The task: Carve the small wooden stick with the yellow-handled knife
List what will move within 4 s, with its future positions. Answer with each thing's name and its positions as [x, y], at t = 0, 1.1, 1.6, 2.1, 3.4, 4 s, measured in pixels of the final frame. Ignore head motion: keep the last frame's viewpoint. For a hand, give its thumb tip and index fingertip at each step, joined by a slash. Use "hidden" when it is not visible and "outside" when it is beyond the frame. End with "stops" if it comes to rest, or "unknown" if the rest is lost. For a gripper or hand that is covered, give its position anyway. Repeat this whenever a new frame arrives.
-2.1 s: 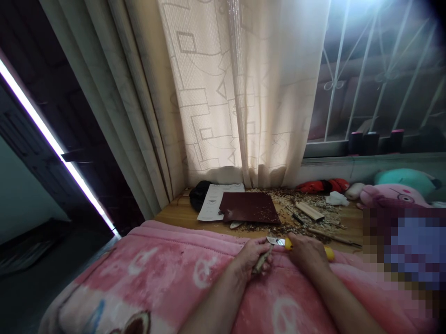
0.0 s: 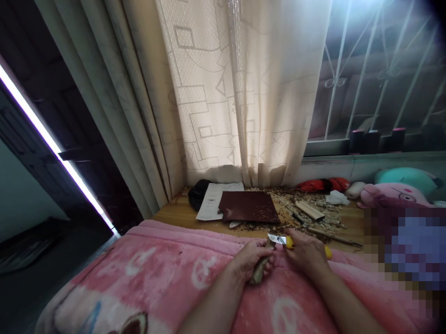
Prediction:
right hand: [289, 242]/[287, 236] [291, 247]/[287, 245] [295, 244]/[292, 243] [289, 247]/[288, 247] [289, 248]/[288, 247] [295, 244]/[293, 244]

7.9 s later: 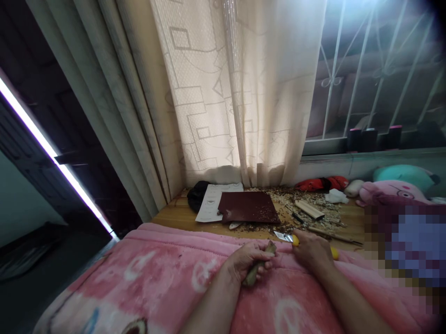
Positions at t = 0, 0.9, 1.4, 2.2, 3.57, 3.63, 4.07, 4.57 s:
yellow-handled knife: [305, 244] [298, 249] [297, 248] [298, 248] [302, 247] [301, 249] [297, 249] [297, 249]
right hand: [296, 241]/[296, 242] [291, 248]/[288, 246] [290, 248]/[288, 247] [291, 246]/[290, 246] [295, 244]/[293, 244] [293, 245]/[291, 245] [290, 247]/[288, 247] [291, 247]/[288, 246]

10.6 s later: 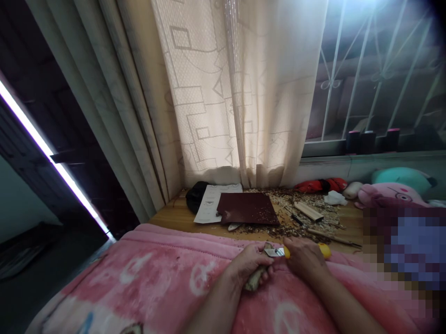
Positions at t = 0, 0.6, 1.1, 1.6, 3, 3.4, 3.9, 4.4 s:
yellow-handled knife: [297, 251] [298, 251] [298, 251] [305, 247] [301, 246] [297, 253] stops
right hand: [290, 251]/[287, 250] [291, 250]/[287, 249] [291, 250]/[287, 247] [292, 245]/[294, 244] [296, 244]/[291, 242] [288, 249]/[287, 248] stops

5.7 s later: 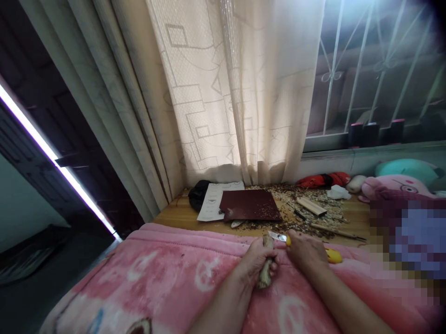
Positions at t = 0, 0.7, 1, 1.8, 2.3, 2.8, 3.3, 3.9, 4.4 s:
left hand: [277, 255]/[275, 246] [279, 253]/[281, 252] [281, 253]/[281, 250] [282, 257]/[283, 254] [279, 256]/[277, 252] [279, 257]/[279, 252] [280, 259]/[281, 252] [278, 257]/[277, 252] [282, 255]/[285, 248]

